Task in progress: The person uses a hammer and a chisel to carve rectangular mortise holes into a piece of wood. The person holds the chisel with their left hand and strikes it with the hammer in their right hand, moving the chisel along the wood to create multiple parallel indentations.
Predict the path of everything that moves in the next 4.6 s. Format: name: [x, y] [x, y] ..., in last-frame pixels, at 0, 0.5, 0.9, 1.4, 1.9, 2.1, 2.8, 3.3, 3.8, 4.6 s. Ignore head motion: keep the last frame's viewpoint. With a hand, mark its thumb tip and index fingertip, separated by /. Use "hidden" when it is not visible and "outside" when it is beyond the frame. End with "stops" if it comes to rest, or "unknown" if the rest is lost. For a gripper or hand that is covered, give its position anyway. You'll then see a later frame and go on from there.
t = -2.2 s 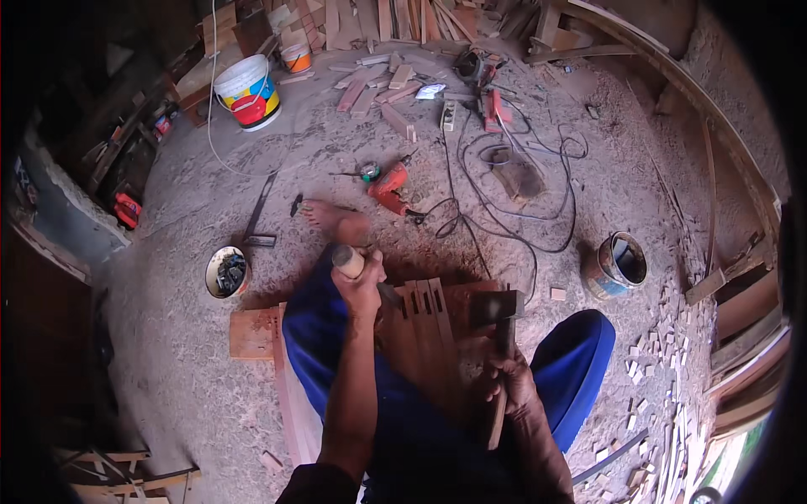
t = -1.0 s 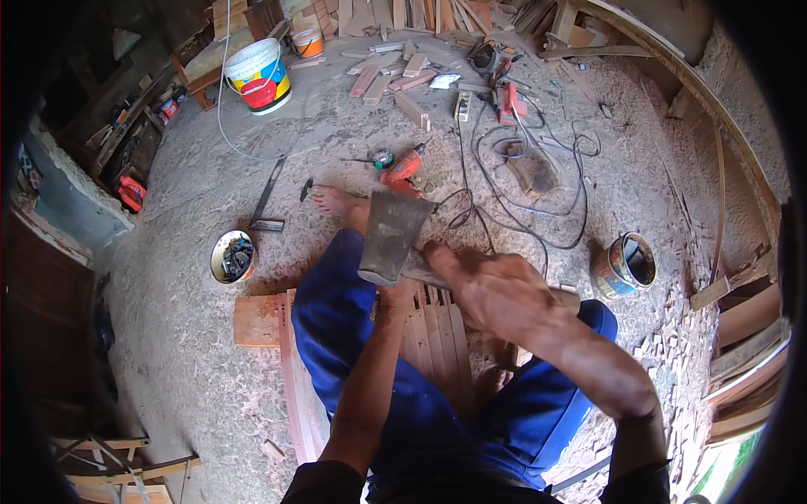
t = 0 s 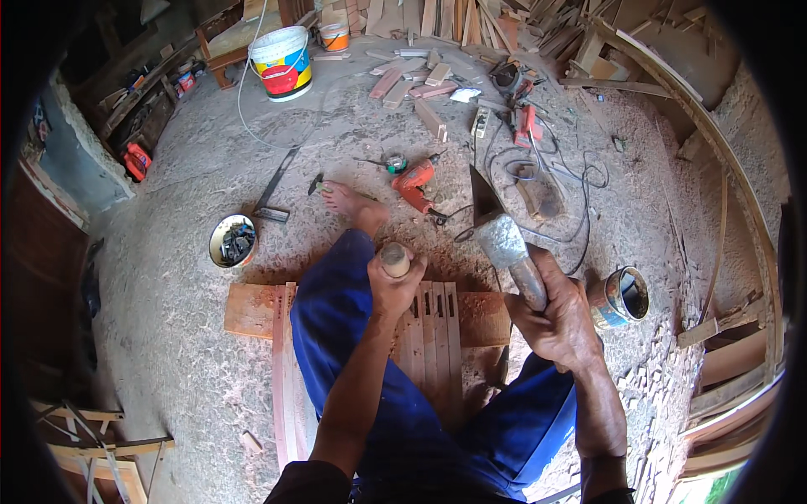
hatchet with wooden handle: [517, 262] [441, 263] [431, 259] [427, 275] [446, 286] [446, 292] [472, 301] [481, 334] [480, 333] [445, 282]
wide flat chisel with light wooden handle: [395, 263] hidden hidden hidden hidden hidden hidden [373, 268] [381, 269] hidden
left hand: [421, 258]/[410, 258] [423, 268]/[417, 249] [404, 274]/[400, 260] [412, 264]/[402, 250] [429, 263]/[423, 259] [418, 249]/[413, 250] [381, 244]/[382, 252] [400, 258]/[386, 256] [408, 257]/[394, 256] [408, 275]/[398, 262]
right hand: [526, 310]/[515, 251] [485, 305]/[462, 256] [481, 306]/[450, 239] [462, 300]/[432, 254] [453, 309]/[452, 267] [459, 317]/[472, 278] [473, 326]/[472, 298] [466, 353]/[466, 329] [466, 352]/[469, 328] [467, 328]/[467, 278]

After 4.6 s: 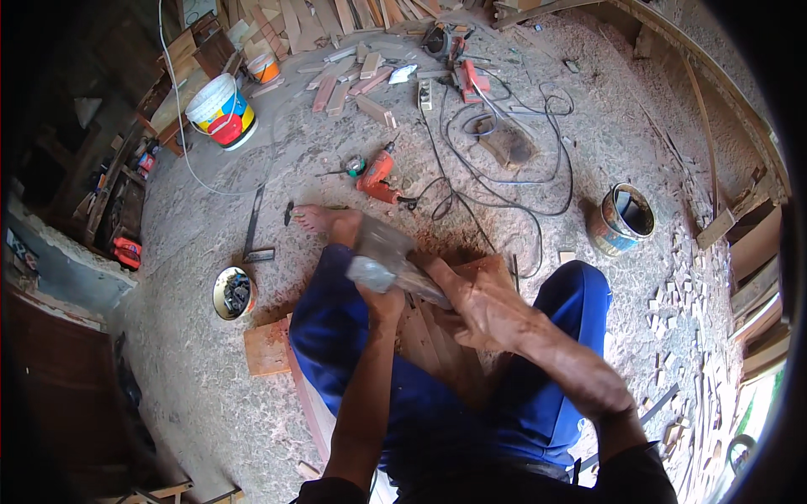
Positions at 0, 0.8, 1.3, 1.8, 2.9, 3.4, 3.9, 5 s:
hatchet with wooden handle: [410, 271] [420, 278] [688, 206] [554, 224] [490, 271] [491, 269] [402, 266] [489, 247]
wide flat chisel with light wooden handle: hidden hidden [397, 291] hidden [360, 274] [368, 272] [378, 275] [370, 272]
left hand: [392, 271]/[378, 262] [406, 274]/[398, 261] [350, 295]/[346, 294] [416, 277]/[530, 202] [379, 255]/[365, 259] [383, 257]/[371, 260] [401, 262]/[387, 258] [389, 259]/[379, 265]
right hand: [449, 309]/[430, 260] [459, 306]/[450, 286] [639, 271]/[644, 196] [540, 260]/[532, 220] [479, 302]/[478, 273] [483, 300]/[479, 276] [443, 298]/[414, 250] [482, 288]/[476, 255]

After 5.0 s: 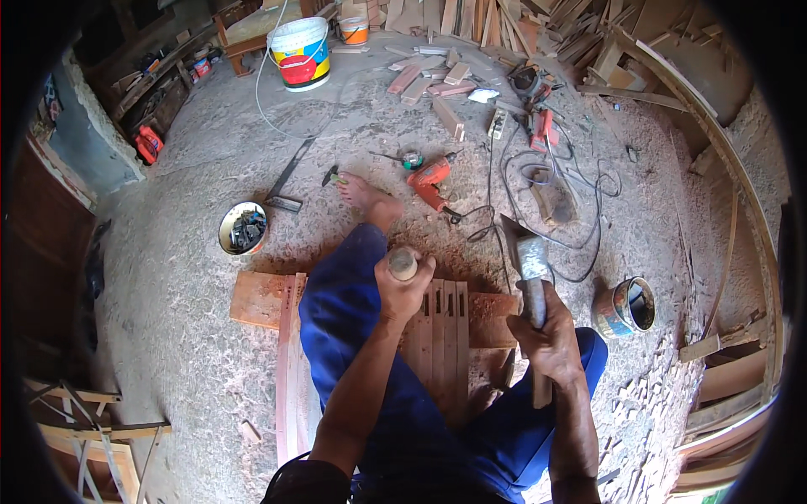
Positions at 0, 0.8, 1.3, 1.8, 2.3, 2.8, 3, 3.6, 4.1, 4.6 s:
hatchet with wooden handle: [533, 287] [504, 297] [484, 290] [434, 252] [449, 267] [475, 271] [466, 247] [558, 282] [665, 319] [676, 343]
wide flat chisel with light wooden handle: [402, 266] [405, 262] [418, 258] [416, 262] [415, 266] [414, 269] [422, 269] [431, 250] [433, 254] [513, 346]
left hand: [430, 262]/[418, 263] [428, 255]/[419, 253] [440, 256]/[431, 253] [434, 265]/[429, 252] [429, 271]/[431, 262] [437, 271]/[438, 266] [449, 265]/[447, 257] [465, 248]/[452, 251] [471, 335]/[476, 329] [519, 389]/[514, 388]
right hand: [514, 321]/[519, 290] [487, 331]/[493, 299] [487, 325]/[488, 287] [480, 295]/[470, 254] [486, 297]/[471, 262] [498, 309]/[493, 274] [498, 299]/[494, 258] [540, 310]/[549, 286] [650, 337]/[651, 317] [663, 362]/[657, 353]

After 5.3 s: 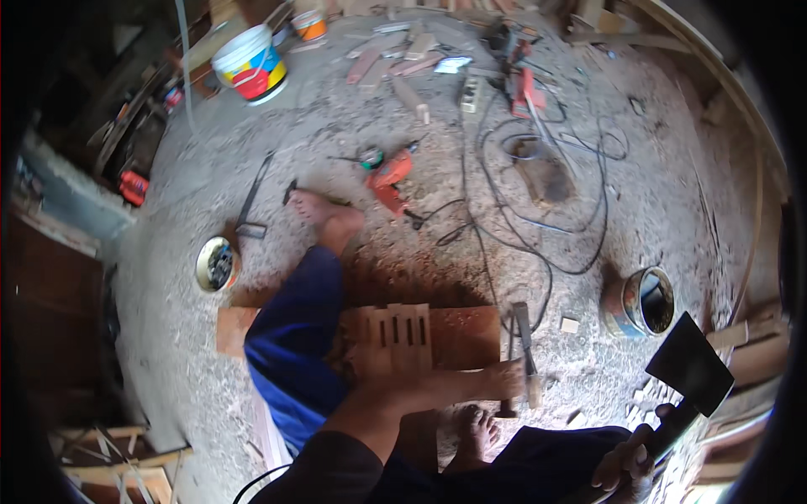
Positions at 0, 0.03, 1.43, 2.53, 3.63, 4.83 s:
hatchet with wooden handle: [678, 397] [677, 399] [503, 356] [481, 364] [413, 336] [463, 363]
wide flat chisel with light wooden handle: [528, 359] [527, 355] hidden hidden [494, 368] [494, 368]
narrow mortise chisel with mushroomed handle: [509, 359] [515, 365] [359, 295] [386, 315] [387, 317] [346, 308]
left hand: [514, 389]/[511, 385] [524, 390]/[523, 386] [380, 302]/[355, 283] [401, 317]/[390, 316] [408, 332]/[398, 315] [368, 300]/[355, 302]
right hand: [643, 445]/[644, 433] [640, 446]/[640, 437] [469, 387]/[487, 351] [453, 396]/[470, 352] [437, 387]/[434, 350] [439, 399]/[449, 377]

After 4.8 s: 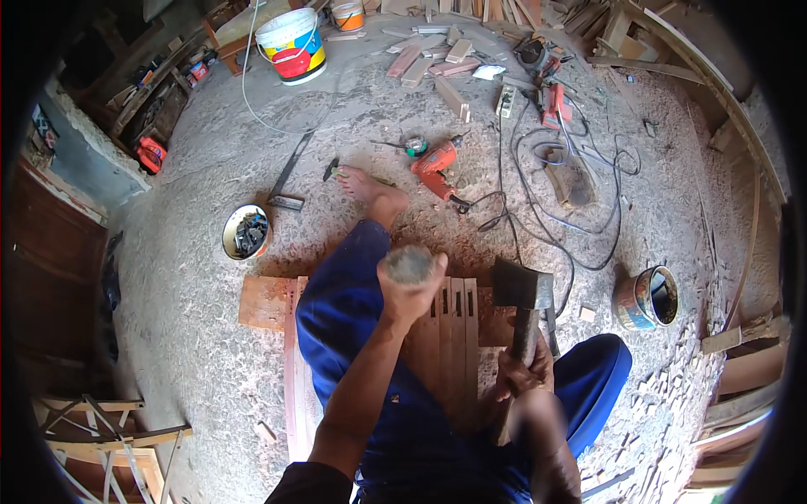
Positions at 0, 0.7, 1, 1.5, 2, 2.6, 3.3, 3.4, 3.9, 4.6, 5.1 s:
hatchet with wooden handle: [525, 321] [438, 254] [458, 231] [463, 225] [450, 215] [472, 225] [540, 298] [552, 301] [549, 291] [473, 308] [657, 171]
narrow mortise chisel with mushroomed handle: [410, 271] [402, 257] [428, 254] [434, 247] [419, 236] [437, 243] [428, 244] [450, 241] [419, 241] [414, 280] [432, 260]
left hand: [444, 259]/[430, 261] [430, 236]/[427, 228] [457, 228]/[449, 213] [462, 233]/[443, 216] [448, 211]/[438, 198] [454, 226]/[447, 220] [448, 218]/[446, 221] [483, 225]/[472, 233] [449, 229]/[439, 233] [450, 278]/[442, 264] [461, 254]/[451, 251]
right hand: [502, 356]/[510, 336] [484, 305]/[473, 243] [490, 263]/[476, 232] [505, 254]/[488, 234] [488, 239]/[471, 217] [509, 256]/[496, 235] [528, 330]/[540, 296] [538, 333]/[550, 304] [531, 323]/[540, 298] [495, 343]/[497, 302] [560, 250]/[584, 196]

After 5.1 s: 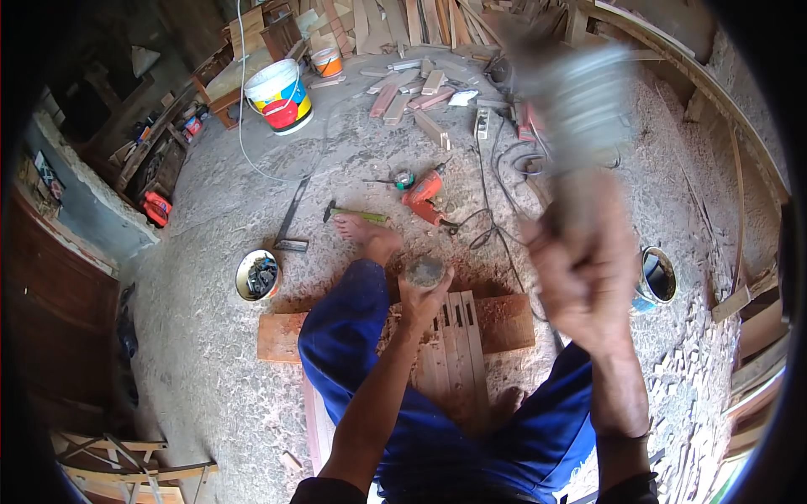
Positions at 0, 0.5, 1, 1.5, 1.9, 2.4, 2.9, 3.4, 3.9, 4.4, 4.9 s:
hatchet with wooden handle: [580, 151] [445, 265] [487, 296] [522, 284] [519, 304] [513, 303] [437, 276] [462, 280] [460, 286] [512, 300] [525, 304]
narrow mortise chisel with mushroomed handle: [425, 277] [404, 259] [430, 260] [426, 227] [418, 242] [405, 249] [414, 297] [432, 285] [421, 305] [426, 251] [427, 275]
left hand: [450, 268]/[441, 267] [431, 258]/[425, 253] [441, 224]/[435, 231] [452, 235]/[443, 217] [443, 236]/[434, 232] [427, 239]/[424, 246] [411, 258]/[428, 249] [454, 271]/[449, 257] [450, 289]/[439, 276] [438, 218]/[436, 223] [440, 268]/[433, 267]
right hand: [508, 237]/[523, 190] [483, 310]/[470, 269] [495, 330]/[494, 291] [511, 319]/[514, 292] [507, 337]/[512, 307] [500, 339]/[507, 312] [488, 320]/[470, 271] [489, 315]/[481, 267] [481, 324]/[475, 278] [501, 335]/[513, 302] [508, 338]/[514, 319]

